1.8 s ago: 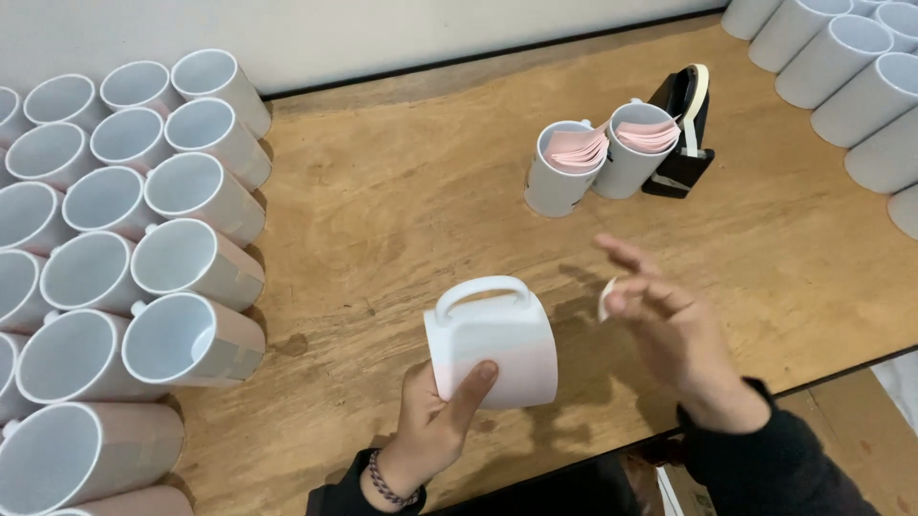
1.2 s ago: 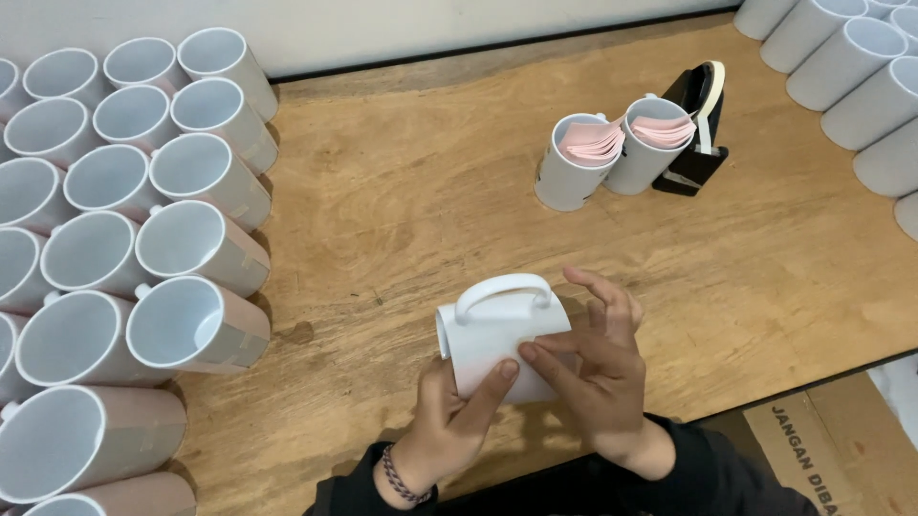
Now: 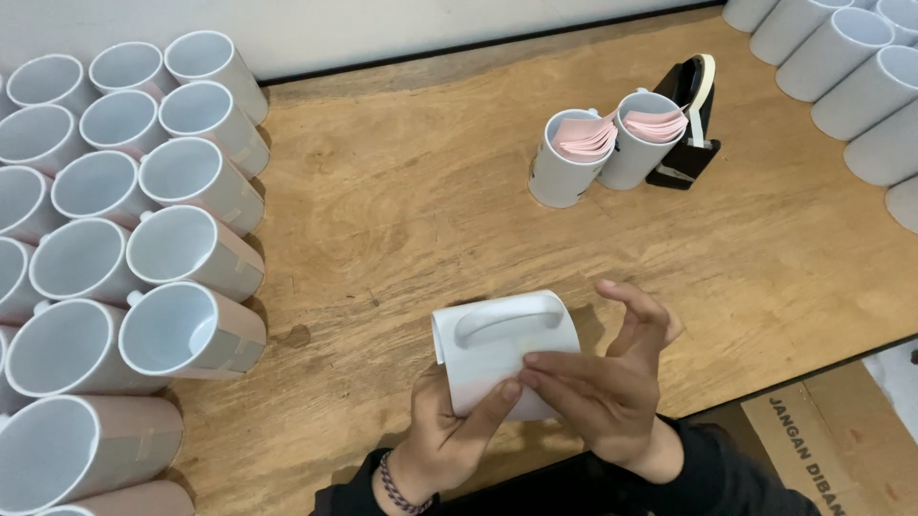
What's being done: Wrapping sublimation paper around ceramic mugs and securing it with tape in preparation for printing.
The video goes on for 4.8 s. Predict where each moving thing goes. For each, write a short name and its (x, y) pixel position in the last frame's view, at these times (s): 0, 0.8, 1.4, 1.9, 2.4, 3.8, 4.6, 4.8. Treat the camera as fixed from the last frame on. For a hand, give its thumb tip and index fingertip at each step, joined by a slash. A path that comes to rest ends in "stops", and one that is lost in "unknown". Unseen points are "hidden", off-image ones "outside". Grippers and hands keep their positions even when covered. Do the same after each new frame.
white ceramic mug: (505, 355) (529, 360) (502, 357) (513, 354) (532, 321) (519, 329) (500, 317) (495, 316)
pink sublimation paper sheet: (514, 398) (536, 400) (507, 385) (516, 378) (533, 334) (519, 330) (500, 315) (495, 313)
small piece of tape: (515, 364) (537, 363) (510, 336) (515, 326) (534, 285) hidden hidden hidden
left hand: (514, 387)/(527, 385) (528, 394)/(535, 393) (470, 363)/(487, 333) (516, 411)/(507, 351) (508, 378)/(506, 360) (503, 381)/(491, 350) (489, 358)/(476, 325) (486, 360)/(474, 321)
right hand: (536, 366)/(536, 361) (543, 365)/(540, 354) (546, 425)/(563, 362) (570, 419)/(578, 345) (580, 363)/(594, 289) (562, 375)/(572, 283) (601, 364)/(579, 247) (720, 156)/(718, 137)

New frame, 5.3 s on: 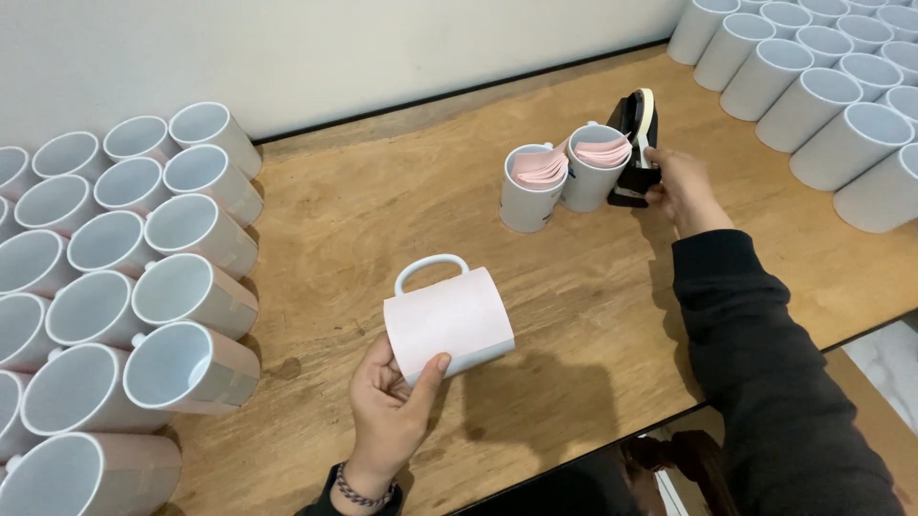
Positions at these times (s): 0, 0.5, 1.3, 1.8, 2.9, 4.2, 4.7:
white ceramic mug: (448, 325) (451, 324) (453, 332) (443, 326) (434, 328) (470, 344) (450, 373)
pink sublimation paper sheet: (448, 322) (451, 321) (453, 329) (448, 328) (450, 333) (470, 344) (448, 389)
small piece of tape: hidden hidden hidden hidden (440, 297) hidden (463, 341)
small piece of tape: hidden (644, 169) (635, 203) (486, 374) (474, 372) hidden hidden
left hand: (445, 360)/(426, 319) (448, 359)/(429, 319) (448, 374)/(432, 326) (454, 372)/(432, 338) (457, 380)/(433, 363) (440, 383)/(451, 344) (414, 404)/(415, 392)
right hand: (648, 150)/(656, 157) (645, 164)/(651, 167) (638, 199)/(635, 202) (491, 377)/(487, 380) (476, 362)/(475, 374) (467, 389)/(521, 297) (471, 443)/(503, 350)

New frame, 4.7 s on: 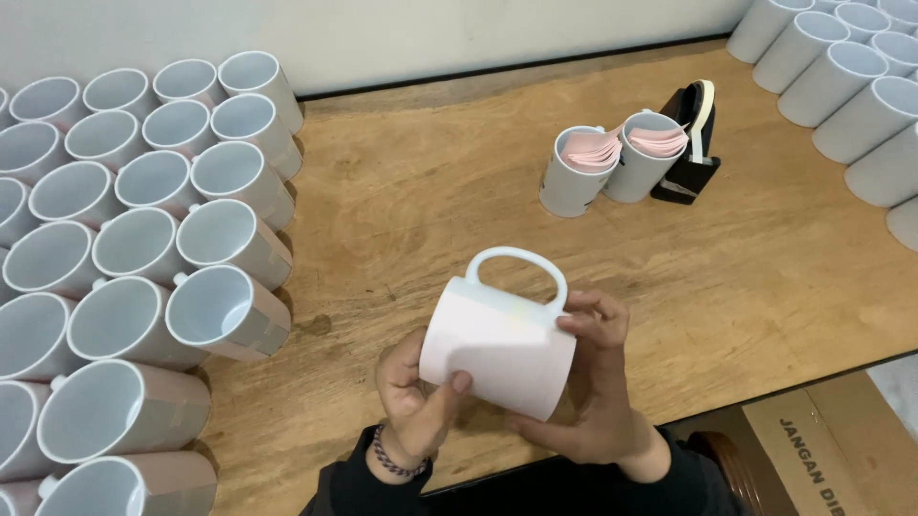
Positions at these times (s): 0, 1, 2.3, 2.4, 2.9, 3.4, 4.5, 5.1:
white ceramic mug: (499, 344) (521, 351) (482, 307) (484, 306) (489, 310) (491, 312) (497, 318) (497, 317)
pink sublimation paper sheet: (496, 360) (518, 364) hidden hidden hidden hidden hidden hidden
small piece of tape: (515, 314) (538, 313) hidden hidden hidden hidden hidden hidden
left hand: (461, 370)/(459, 360) (493, 383)/(474, 393) (424, 322)/(466, 299) (430, 324)/(467, 304) (436, 325)/(470, 302) (439, 326)/(476, 304) stops
right hand: (514, 416)/(560, 325) (560, 425)/(598, 340) (657, 130)/(656, 141) (657, 130)/(659, 143) (654, 134)/(654, 145) (654, 122)/(654, 135) stops

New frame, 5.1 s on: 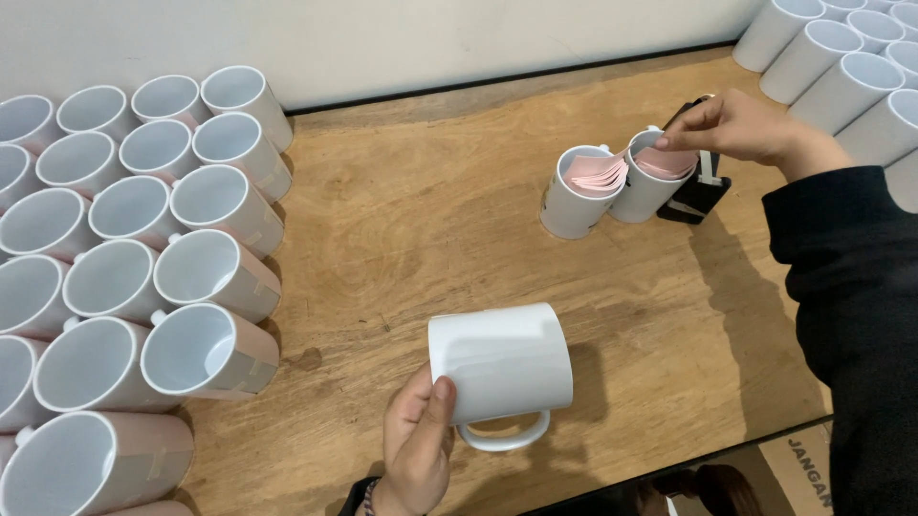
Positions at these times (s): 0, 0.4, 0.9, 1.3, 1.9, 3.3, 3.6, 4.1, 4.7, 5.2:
pink sublimation paper sheet: (663, 158) (662, 158) (663, 153) (665, 136) (606, 315) (491, 369) stops
left hand: (441, 382)/(480, 352) (442, 380)/(482, 350) (443, 382)/(482, 353) (441, 383)/(480, 354) (494, 411)/(494, 359) (476, 360)/(481, 342) (473, 360)/(480, 342) (473, 360)/(478, 341) (473, 362)/(478, 336) (468, 357)/(470, 333)
right hand: (663, 145)/(658, 152) (665, 147)/(659, 152) (659, 138)/(664, 155) (675, 116)/(677, 101) (595, 257)/(604, 205) (533, 400)/(525, 333) (533, 405)/(528, 333) (534, 409)/(529, 336) (532, 411)/(531, 335) (535, 405)/(522, 329)

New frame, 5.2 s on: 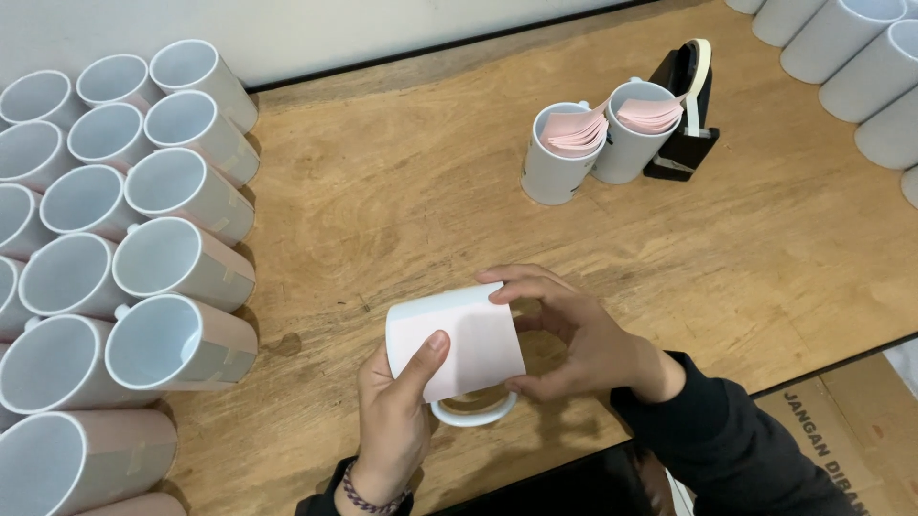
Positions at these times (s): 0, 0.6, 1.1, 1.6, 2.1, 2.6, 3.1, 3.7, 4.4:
white ceramic mug: (455, 343) (456, 344) (456, 344) (456, 351) (458, 353) (458, 351) (453, 347) (457, 352) (469, 357)
pink sublimation paper sheet: (459, 351) (461, 353) (460, 353) (460, 361) (462, 364) (461, 364) (458, 358) (462, 366) (480, 376)
small piece of tape: hidden hidden hidden hidden hidden hidden hidden (694, 151) (538, 387)
left hand: (438, 338)/(443, 313) (439, 341)/(446, 316) (442, 341)/(447, 318) (444, 352)/(449, 332) (448, 354)/(458, 341) (442, 357)/(446, 360) (440, 351)/(445, 337) (448, 361)/(452, 349) (483, 393)/(484, 405)
right hand: (508, 384)/(491, 305) (507, 384)/(494, 307) (509, 386)/(496, 305) (514, 399)/(502, 315) (519, 403)/(507, 317) (756, 118)/(747, 111) (709, 109)/(711, 120) (695, 141)/(694, 157) (546, 381)/(524, 386)

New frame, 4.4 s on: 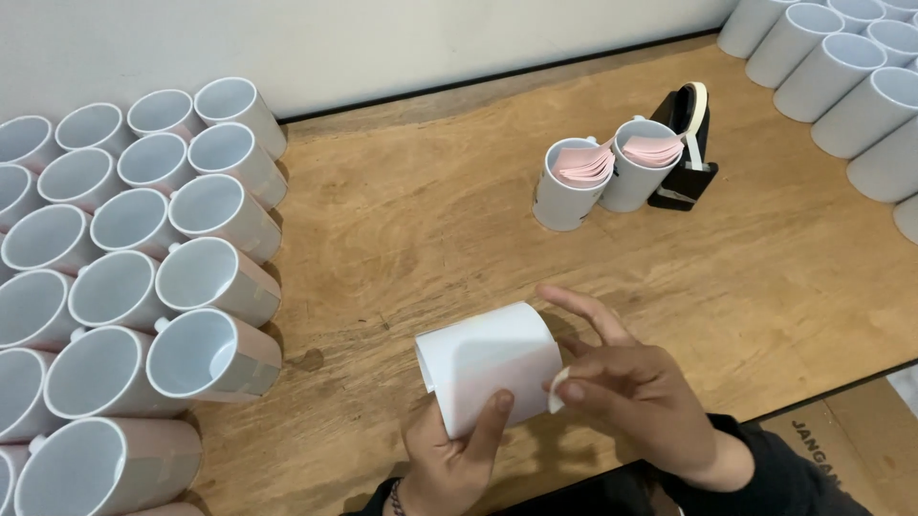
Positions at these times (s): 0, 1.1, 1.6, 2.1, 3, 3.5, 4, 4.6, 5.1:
white ceramic mug: (489, 367) (492, 376) (503, 377) (499, 367) (527, 363) (519, 361) (503, 360) (495, 353) (501, 358)
pink sublimation paper sheet: (499, 384) (501, 408) (507, 416) (499, 372) (527, 366) (519, 363) (504, 361) stops
small piece of tape: (556, 391) (517, 379) (522, 385) (494, 320) (528, 314) (516, 315) (504, 312) (492, 305) (496, 310)
left hand: (503, 400)/(502, 412) (517, 412)/(498, 416) (520, 422)/(510, 424) (478, 361)/(482, 328) (514, 423)/(500, 390) (517, 416)/(499, 401) (507, 411)/(489, 378) (498, 404)/(477, 386) (504, 412)/(487, 392)
right hand: (564, 386)/(543, 391) (520, 388)/(564, 391) (522, 407)/(520, 374) (531, 411)/(530, 325) (584, 416)/(586, 323) (581, 410)/(575, 318) (732, 161)/(721, 173) (701, 145)/(707, 165) (709, 161)/(709, 159)

